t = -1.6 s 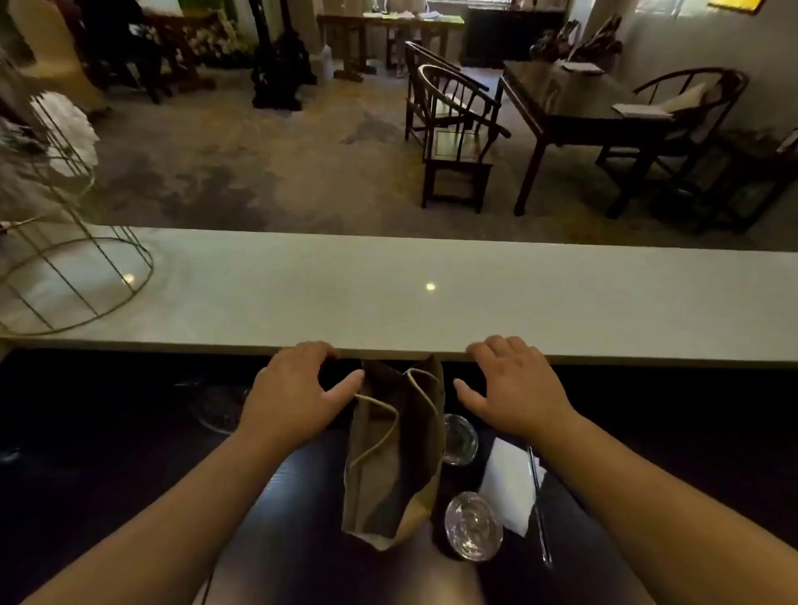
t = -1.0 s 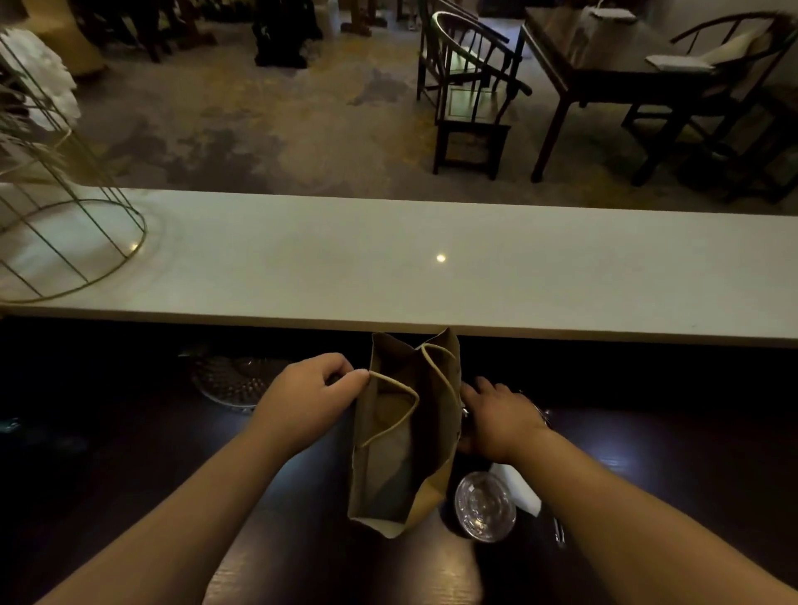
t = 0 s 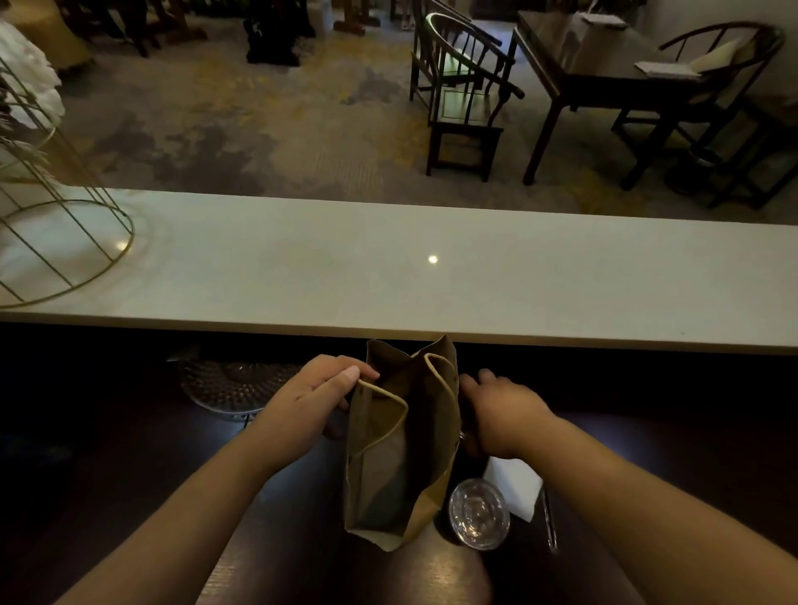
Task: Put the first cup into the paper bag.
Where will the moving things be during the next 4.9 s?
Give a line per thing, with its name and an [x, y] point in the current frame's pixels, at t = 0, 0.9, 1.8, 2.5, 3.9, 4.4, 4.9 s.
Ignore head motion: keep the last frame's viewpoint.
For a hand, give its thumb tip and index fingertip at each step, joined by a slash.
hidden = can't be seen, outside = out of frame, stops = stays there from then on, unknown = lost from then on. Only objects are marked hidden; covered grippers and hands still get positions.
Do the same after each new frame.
brown paper bag: [400, 443] [392, 457] [375, 464] [379, 462] [383, 449] [388, 435] [392, 429]
clear lidded plastic cup: [463, 430] [409, 339] [390, 380] [378, 397] [385, 417] hidden hidden
left hand: [349, 370]/[377, 378] [342, 373]/[358, 392] [337, 412]/[353, 384] [341, 356]/[350, 396] [337, 410]/[338, 397] [340, 399]/[344, 387] [356, 396]/[356, 385]
right hand: [465, 442]/[460, 381] [419, 406]/[387, 286] [407, 435]/[378, 330] [396, 457]/[368, 348] [394, 452]/[388, 380] [388, 406]/[383, 370] [384, 397]/[382, 379]

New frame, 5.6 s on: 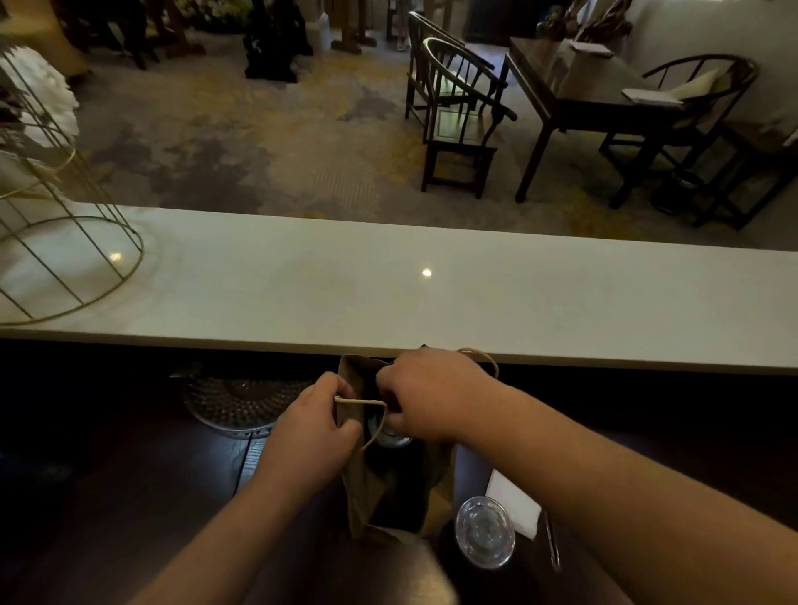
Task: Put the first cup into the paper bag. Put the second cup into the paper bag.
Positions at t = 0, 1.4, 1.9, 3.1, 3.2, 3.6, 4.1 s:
brown paper bag: [399, 459] [393, 448] [395, 451] [392, 446] [391, 447] stops
clear lidded plastic cup: [485, 531] [474, 530] [503, 457] hidden hidden hidden hidden
right hand: [388, 415]/[394, 399] [483, 578]/[472, 493] [516, 533]/[472, 411] [395, 514]/[374, 437] [394, 510]/[375, 438] [384, 493]/[374, 442] [368, 457]/[373, 442]

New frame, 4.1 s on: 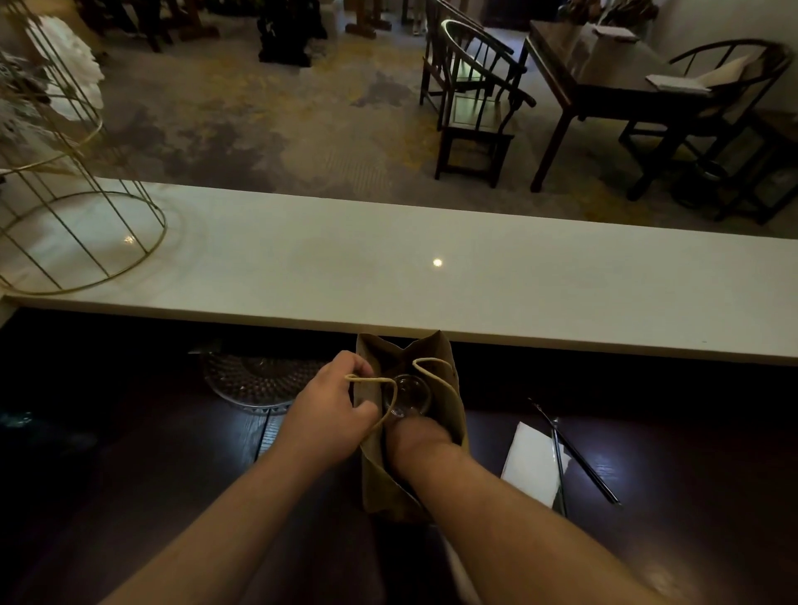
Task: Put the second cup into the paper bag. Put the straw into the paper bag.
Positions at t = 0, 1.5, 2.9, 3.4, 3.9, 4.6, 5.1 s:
wrapped black straw: [560, 472] [575, 492] [554, 410] [454, 304] hidden hidden hidden
wrapped black straw: [577, 455] [577, 455] [577, 455] [577, 455] [577, 455] [577, 455] [565, 430]
right hand: [388, 435]/[392, 422] [570, 447]/[575, 443] [553, 429]/[560, 428] [436, 327]/[444, 313] [401, 443]/[396, 428] [397, 418]/[399, 407] [519, 360]/[542, 371]

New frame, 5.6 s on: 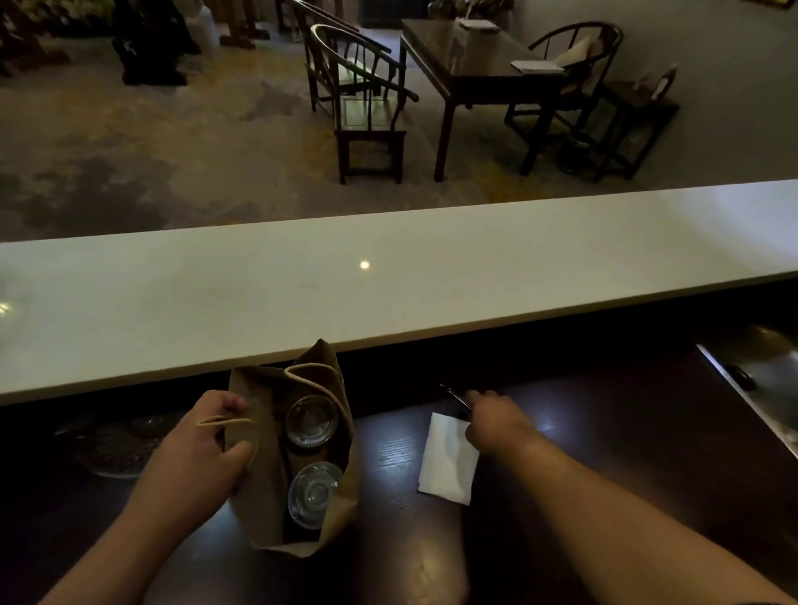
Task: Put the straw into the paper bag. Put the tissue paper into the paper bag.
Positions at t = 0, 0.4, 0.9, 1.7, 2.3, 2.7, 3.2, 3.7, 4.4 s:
wrapped black straw: [459, 398] [463, 400] [467, 406] [298, 305] hidden hidden hidden [300, 483] [300, 483]
white tissue paper: [449, 458] [449, 458] [449, 458] [449, 458] [449, 458] [449, 458] [449, 458] [449, 458] [446, 440]
right hand: [478, 424]/[473, 405] [489, 424]/[484, 412] [488, 419]/[483, 416] [313, 340]/[291, 302] [283, 457]/[290, 457] [291, 470]/[289, 459] [289, 453]/[294, 450] [394, 376]/[410, 385] [423, 485]/[438, 442]

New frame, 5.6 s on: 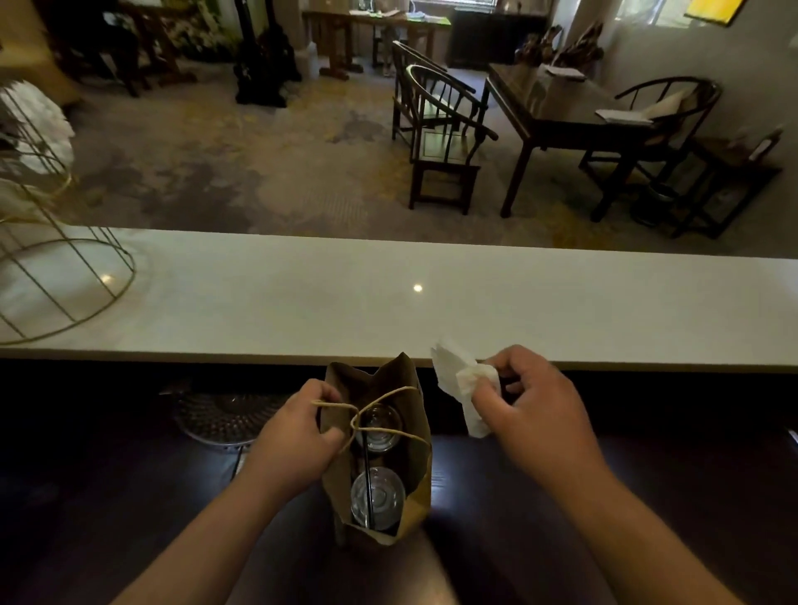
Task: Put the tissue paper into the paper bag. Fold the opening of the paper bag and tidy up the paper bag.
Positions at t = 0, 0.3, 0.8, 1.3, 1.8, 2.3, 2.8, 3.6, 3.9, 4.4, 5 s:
white tissue paper: [464, 384] [368, 348] [367, 386] [367, 422] [366, 456] stops
left hand: [339, 430]/[337, 409] [338, 430]/[337, 406] [341, 430]/[341, 405] [337, 431]/[336, 408] [337, 429]/[336, 394] [338, 437]/[337, 405] [346, 437]/[355, 437] [372, 426]/[380, 423] [350, 423]/[349, 421] [351, 413]/[356, 408] [312, 444]/[299, 434]
right hand: [473, 381]/[483, 384] [384, 359]/[394, 356] [365, 434]/[361, 431] [362, 477]/[355, 451] [381, 374]/[386, 370] [411, 376]/[406, 354] [402, 377]/[405, 389] [443, 415]/[455, 428] [446, 466]/[455, 486] [396, 342]/[415, 352] [431, 389]/[442, 397]

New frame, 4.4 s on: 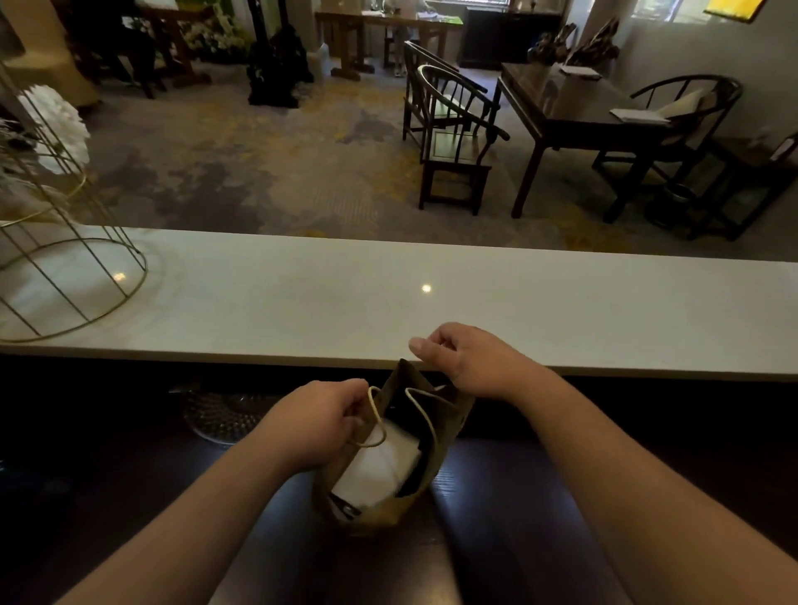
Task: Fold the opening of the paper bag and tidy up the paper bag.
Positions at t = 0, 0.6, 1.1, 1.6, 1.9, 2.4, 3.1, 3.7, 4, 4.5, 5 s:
brown paper bag: [391, 449] [381, 445] [382, 449] [376, 454] [372, 462] [371, 458] [376, 448] [375, 461] stops
left hand: [359, 417]/[364, 412] [320, 447]/[307, 437] [330, 503]/[328, 406] [322, 471]/[323, 415] [321, 467]/[319, 444] [311, 451]/[320, 420] [310, 429]/[321, 417] [306, 435]/[331, 423] [342, 423]/[331, 436] [355, 490]/[348, 425] [357, 479]/[345, 421]
right hand: [405, 347]/[425, 357] [440, 394]/[451, 402] [452, 424]/[459, 399] [431, 478]/[440, 356] [428, 428]/[447, 428] [433, 427]/[434, 426] [441, 414]/[427, 406] [451, 433]/[421, 417] [451, 446]/[420, 423] [446, 438]/[416, 410] [402, 451]/[407, 417]

